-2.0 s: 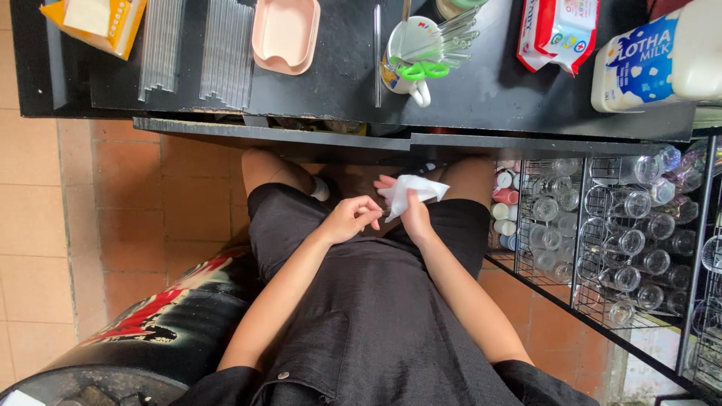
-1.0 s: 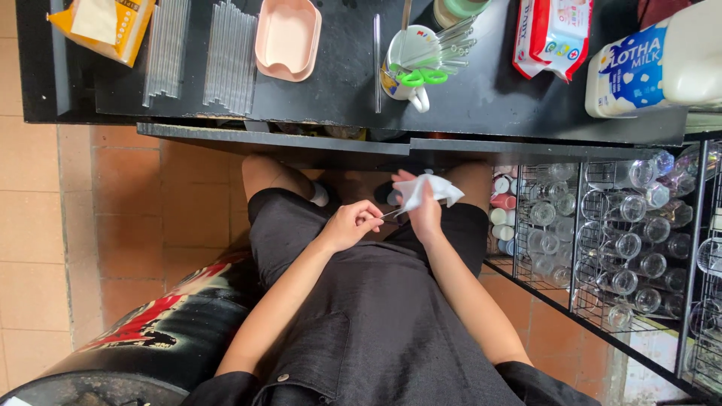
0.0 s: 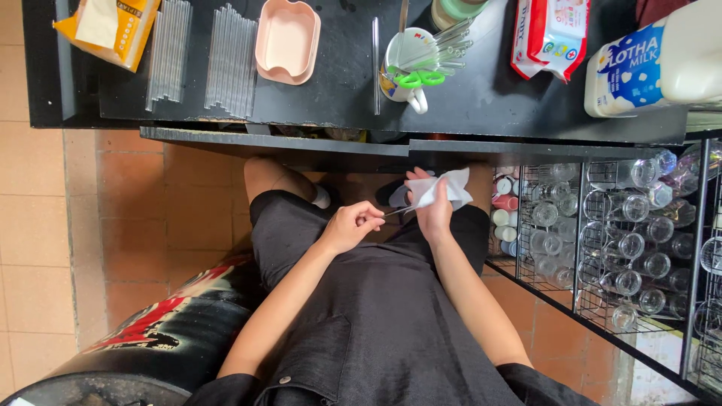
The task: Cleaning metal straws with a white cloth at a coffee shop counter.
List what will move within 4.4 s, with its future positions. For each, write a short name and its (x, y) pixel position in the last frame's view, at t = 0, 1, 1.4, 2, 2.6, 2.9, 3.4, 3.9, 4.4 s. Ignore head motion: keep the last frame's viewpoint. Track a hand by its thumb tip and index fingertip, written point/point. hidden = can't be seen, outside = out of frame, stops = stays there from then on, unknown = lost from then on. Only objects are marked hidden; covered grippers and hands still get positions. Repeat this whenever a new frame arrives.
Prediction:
white cloth: (438, 188) (427, 188) (421, 192) (431, 190) (405, 202) (405, 200) (409, 195) (412, 194) (406, 196)
single shiny straw: (406, 209) (400, 209) (397, 212) (399, 213) (385, 216) stops
right hand: (445, 177)/(417, 168) (433, 175)/(406, 170) (420, 179)/(396, 174) (441, 174)/(414, 165) (387, 198)/(369, 199) (399, 188)/(375, 190) (403, 184)/(380, 182) (393, 193)/(396, 177) (409, 186)/(403, 183)

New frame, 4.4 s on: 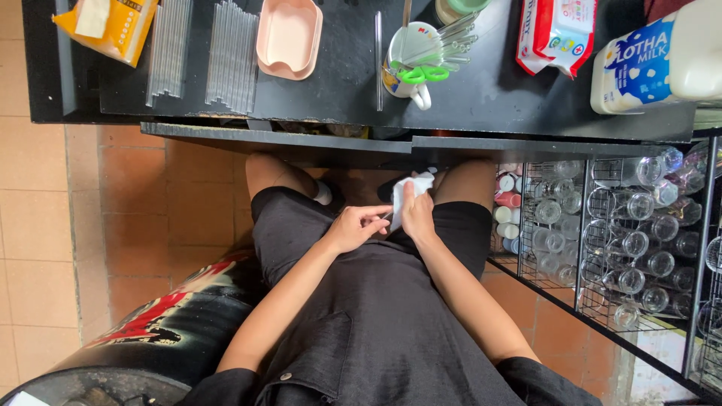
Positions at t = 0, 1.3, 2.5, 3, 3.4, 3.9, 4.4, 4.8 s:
white cloth: (408, 193) (424, 182) (386, 201) (376, 212) (402, 199) (403, 190) (397, 192) (393, 188)
single shiny straw: (390, 213) (395, 195) (381, 187) (339, 178) (199, 47) (196, 30) hidden hidden
single shiny straw: (379, 61) (379, 61) (379, 61) (379, 61) (379, 61) (379, 61) (379, 61) (370, 46)
left hand: (385, 223)/(392, 207) (373, 211)/(379, 205) (376, 219)/(375, 220) (353, 194)/(356, 190) (210, 79)/(208, 80) (202, 45)/(191, 49) (218, 40)/(202, 27) (367, 91)/(352, 84)
right hand: (411, 183)/(406, 180) (429, 173)/(419, 177) (381, 207)/(377, 207) (372, 215)/(369, 219) (419, 181)/(394, 180) (419, 175)/(399, 171) (407, 178)/(394, 178) (399, 182)/(391, 190)

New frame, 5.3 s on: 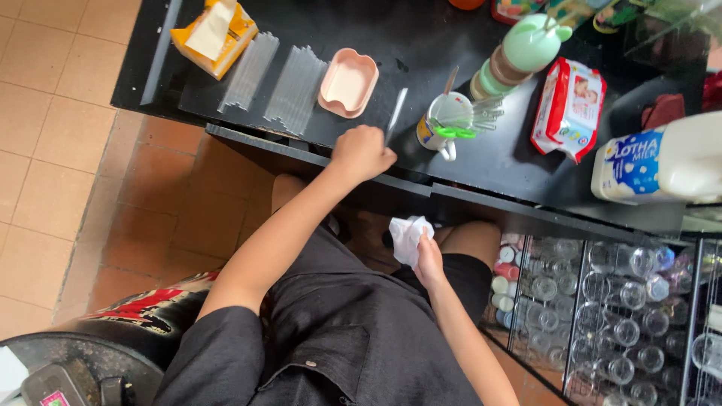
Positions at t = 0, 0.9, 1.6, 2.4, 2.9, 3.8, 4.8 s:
white cloth: (408, 238) (418, 236) (426, 231) (420, 231) (430, 230) (425, 231) (423, 236)
single shiny straw: (395, 117) (400, 255) (402, 250) (398, 242) (401, 243) (400, 244) (399, 253)
left hand: (385, 152)/(373, 151) (391, 260)/(389, 258) (384, 259)/(384, 256) (382, 253)/(384, 246) (382, 258)/(384, 253) (384, 259)/(386, 253) (385, 264)/(387, 258)
right hand: (425, 229)/(408, 224) (416, 239)/(413, 231) (436, 229)/(426, 226) (424, 228)/(418, 231) (421, 234)/(421, 228) (416, 237)/(416, 232) (420, 238)/(417, 233)

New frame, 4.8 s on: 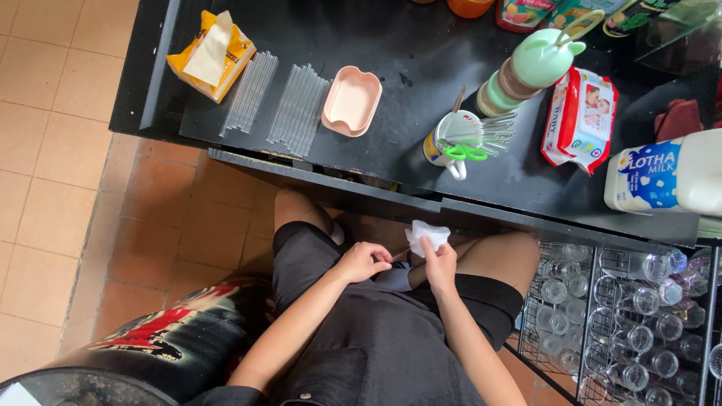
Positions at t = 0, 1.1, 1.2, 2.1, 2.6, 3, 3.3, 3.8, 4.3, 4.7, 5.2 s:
white cloth: (426, 237) (420, 237) (417, 240) (411, 242) (435, 234) (434, 233) (425, 233) (415, 238) (414, 241) (405, 246) (389, 259)
single shiny straw: (403, 254) (400, 251) (399, 252) (410, 240) (412, 244) (409, 245) (405, 247) (400, 250) (396, 238) (389, 250) (381, 248)
left hand: (389, 268)/(390, 261) (388, 265)/(391, 259) (389, 265)/(393, 259) (391, 261)/(394, 254) (391, 262)/(392, 255) (391, 263)/(397, 257) (390, 262)/(394, 256) (390, 262)/(393, 255) (394, 252)/(393, 244) (394, 256)/(396, 248) (376, 239)/(384, 228)
right hand: (424, 238)/(421, 234) (412, 243)/(413, 235) (412, 242)/(410, 237) (406, 247)/(405, 246) (433, 234)/(429, 234) (430, 233)/(427, 230) (422, 236)/(418, 232) (410, 244)/(409, 240) (406, 252)/(404, 243) (398, 254)/(398, 244) (389, 270)/(384, 264)

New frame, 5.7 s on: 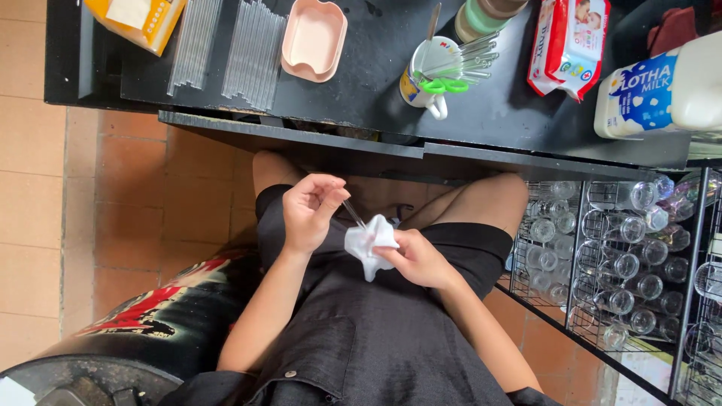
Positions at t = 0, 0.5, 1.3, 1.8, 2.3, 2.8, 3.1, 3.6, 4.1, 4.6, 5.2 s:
white cloth: (371, 244) (371, 242) (377, 234) (369, 236) (377, 245) (377, 231) (375, 236) (398, 210) stops
single shiny straw: (353, 214) (367, 223) (373, 222) (359, 217) (352, 220) (374, 223) (356, 210) (349, 99) (397, 77) stops
left hand: (342, 192)/(340, 184) (365, 216)/(369, 205) (367, 221)/(363, 212) (347, 212)/(346, 199) (335, 207)/(326, 197) (373, 227)/(371, 217) (347, 201)/(341, 194) (346, 139)/(338, 138) (384, 129)/(388, 118) (395, 131)/(399, 105) (370, 123)/(368, 100)
right hand: (377, 251)/(370, 249) (378, 243)/(370, 241) (377, 240)/(373, 237) (377, 245)/(368, 244) (385, 240)/(376, 249) (372, 236)/(371, 234) (380, 237)/(376, 239) (420, 194)/(401, 192) (414, 197)/(398, 196) stops

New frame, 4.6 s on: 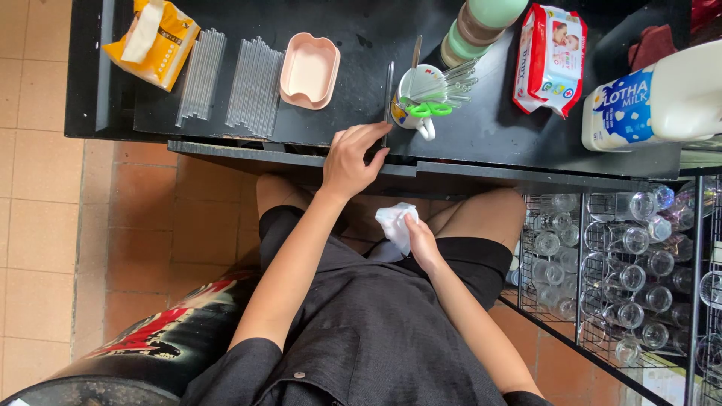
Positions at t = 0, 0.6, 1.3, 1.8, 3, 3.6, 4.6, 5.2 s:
pink plastic tray: (309, 71) (309, 71) (314, 50) (317, 18) stops
wide bunch of straws: (255, 87) (255, 87) (255, 87) (255, 87) (331, 103) (366, 93) stops
left hand: (386, 150)/(388, 126) (362, 143)/(359, 122) (344, 119)/(327, 86) (307, 90)/(284, 50) (357, 124)/(320, 90) (377, 103)/(351, 74) (251, 87)/(221, 53) (232, 102)/(202, 73)

